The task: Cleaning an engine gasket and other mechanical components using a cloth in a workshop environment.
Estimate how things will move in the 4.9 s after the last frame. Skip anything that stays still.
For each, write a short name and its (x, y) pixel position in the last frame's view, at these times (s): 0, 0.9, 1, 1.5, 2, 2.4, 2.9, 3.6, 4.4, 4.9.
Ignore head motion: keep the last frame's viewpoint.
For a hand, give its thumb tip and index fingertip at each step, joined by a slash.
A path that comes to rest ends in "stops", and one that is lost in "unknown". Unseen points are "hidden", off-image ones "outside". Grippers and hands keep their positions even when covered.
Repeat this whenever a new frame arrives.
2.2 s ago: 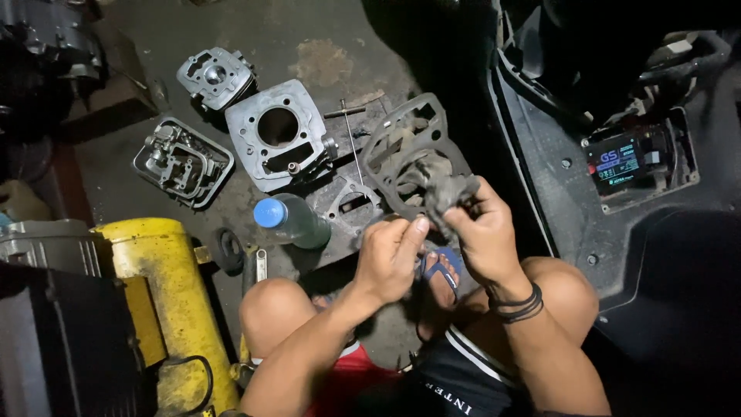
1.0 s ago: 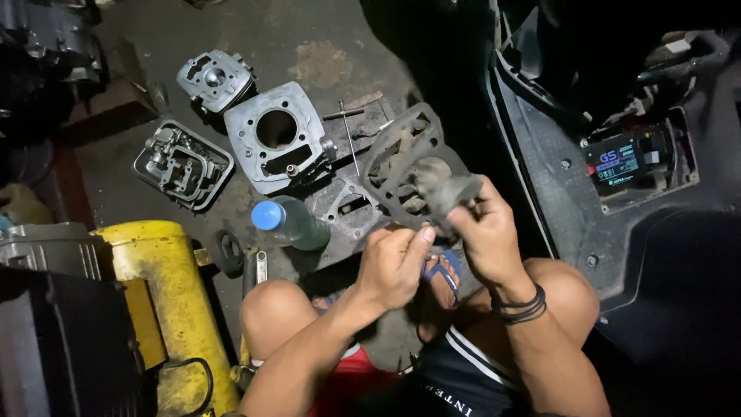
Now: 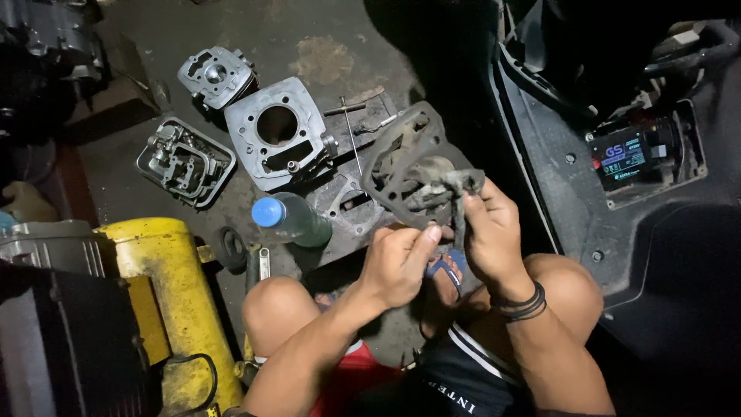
dark grey cylinder gasket: (417, 166) (418, 157) (421, 155) (429, 146) (427, 144) (425, 149) (424, 145) (426, 144) (414, 146) (415, 142)
dirty grey cleaning rag: (450, 191) (449, 191) (450, 187) (459, 168) (453, 170) (459, 173) (469, 166) (460, 169) (464, 166) (455, 169)
left hand: (437, 224)/(428, 263) (425, 215)/(419, 240) (423, 209)/(420, 217) (430, 200)/(431, 189) (430, 199)/(432, 193) (429, 201)/(431, 195) (429, 200)/(432, 196) (429, 199)/(431, 201) (430, 194)/(431, 201) (423, 196)/(423, 206)
right hand: (458, 192)/(453, 196) (453, 199)/(449, 194) (455, 197)/(450, 193) (472, 180)/(461, 167) (461, 186)/(455, 175) (467, 187)/(464, 171) (483, 174)/(477, 163) (470, 187)/(464, 176) (465, 175)/(464, 179) (457, 178)/(455, 182)

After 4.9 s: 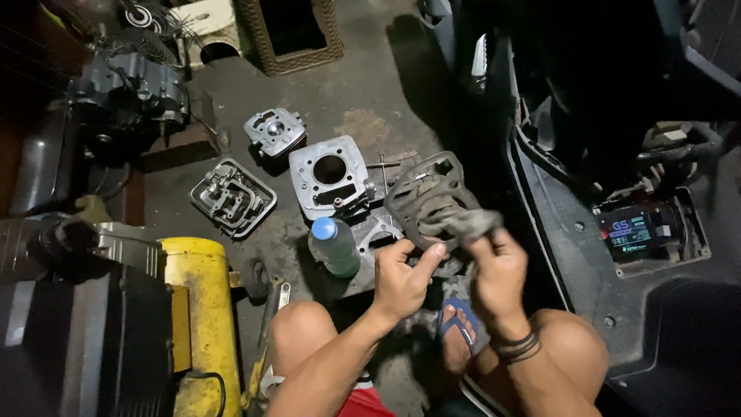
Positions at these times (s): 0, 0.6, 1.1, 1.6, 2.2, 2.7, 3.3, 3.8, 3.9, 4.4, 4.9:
dark grey cylinder gasket: (434, 199) (432, 201) (434, 197) (433, 198) (431, 194) (434, 191) (451, 197) (453, 195) (451, 196) (449, 203) (441, 203)
dirty grey cleaning rag: (468, 226) (472, 228) (472, 221) (453, 225) (474, 218) (455, 222) (496, 217) (471, 222) (483, 221) (496, 222) (508, 220)
left hand: (439, 247)/(438, 256) (439, 244)/(439, 251) (446, 246)/(445, 255) (440, 240)/(440, 248) (445, 244)/(440, 251) (442, 240)/(439, 248) (453, 243)/(449, 254) (453, 240)/(451, 249) (452, 242)/(449, 251) stops
right hand: (469, 234)/(467, 237) (469, 234)/(468, 235) (477, 229)/(477, 233) (454, 247)/(454, 239) (476, 227)/(478, 228) (456, 237)/(459, 240) (498, 223)/(497, 219) (468, 240)/(471, 236) (481, 234)/(483, 236) (507, 229)/(503, 221) (510, 232)/(505, 231)

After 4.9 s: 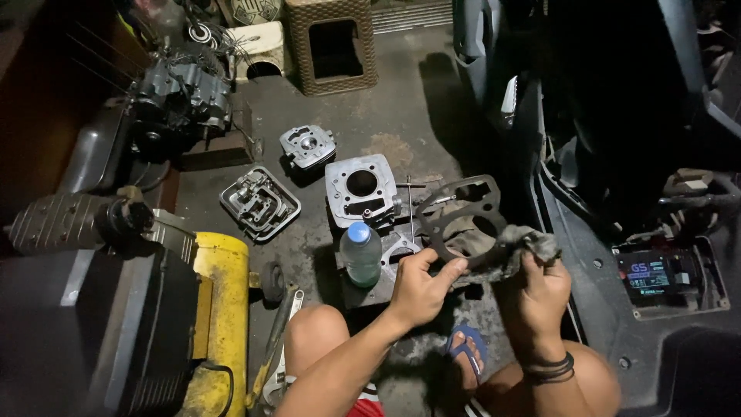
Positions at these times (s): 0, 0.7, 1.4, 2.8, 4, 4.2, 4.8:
dark grey cylinder gasket: (462, 220) (463, 217) (476, 219) (435, 210) (458, 214) (460, 213) (461, 223)
dirty grey cleaning rag: (522, 246) (505, 253) (507, 256) (486, 274) (477, 269) (486, 258) (490, 262)
left hand: (465, 258)/(462, 268) (462, 265)/(465, 260) (461, 267)/(463, 257) (441, 250)/(441, 251) (456, 253)/(449, 268) (457, 258)/(455, 268) (440, 250)/(437, 238)
right hand: (524, 257)/(518, 256) (506, 268)/(505, 265) (496, 269)/(494, 261) (466, 271)/(464, 266) (494, 249)/(489, 260) (510, 232)/(498, 250) (482, 251)/(485, 251)

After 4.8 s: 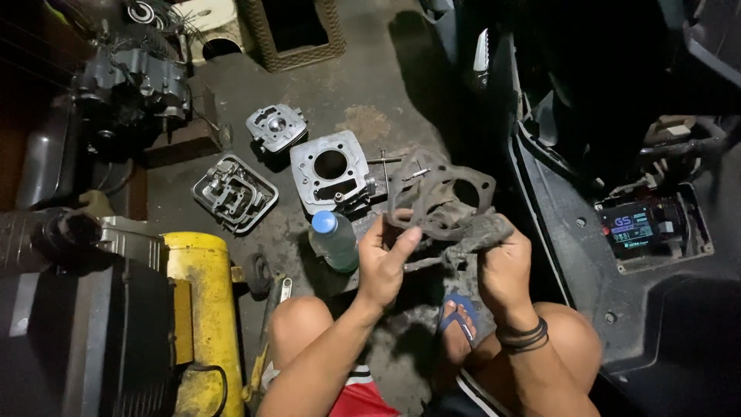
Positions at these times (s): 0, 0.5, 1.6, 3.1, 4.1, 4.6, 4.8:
dark grey cylinder gasket: (439, 203) (430, 199) (444, 202) (422, 209) (424, 211) stops
dirty grey cleaning rag: (472, 241) (471, 230) (478, 235) (456, 230) (460, 227) (469, 227) (460, 231)
left hand: (419, 233)/(416, 221) (418, 235)/(412, 234) (444, 243)/(439, 245) (433, 238)/(430, 241) (438, 237)/(435, 246) (444, 245)/(440, 248) (437, 239)/(435, 242)
right hand: (464, 230)/(466, 230) (474, 227)/(475, 225) (489, 227)/(478, 241) (471, 234)/(458, 222) (472, 223)/(463, 216) (472, 217)/(469, 222) (464, 228)/(467, 219)

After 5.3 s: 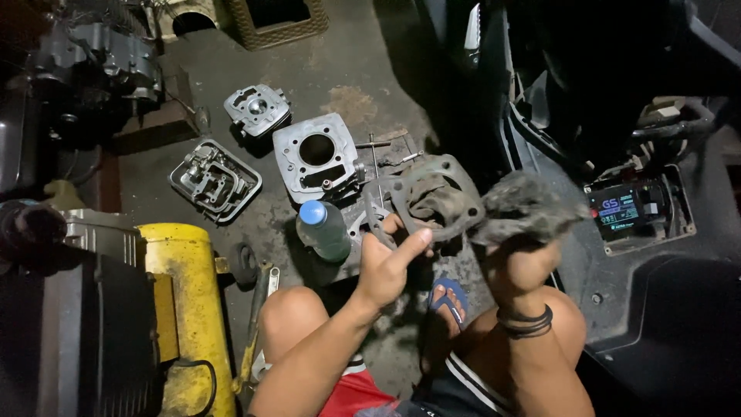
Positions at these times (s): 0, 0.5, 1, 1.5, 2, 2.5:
dark grey cylinder gasket: (421, 199) (413, 196) (417, 200) (442, 228) (448, 236) (437, 239)
dirty grey cleaning rag: (524, 210) (501, 230) (510, 210) (498, 226) (494, 226) (488, 227)
left hand: (431, 233)/(427, 234) (422, 224)/(421, 224) (423, 229)/(421, 229) (437, 256)/(431, 253) (426, 235)/(423, 221) (415, 236)/(419, 227)
right hand: (499, 215)/(495, 235) (539, 206)/(545, 173) (526, 213)/(544, 185) (492, 228)/(489, 200) (509, 206)/(496, 227) (490, 220)/(502, 201)

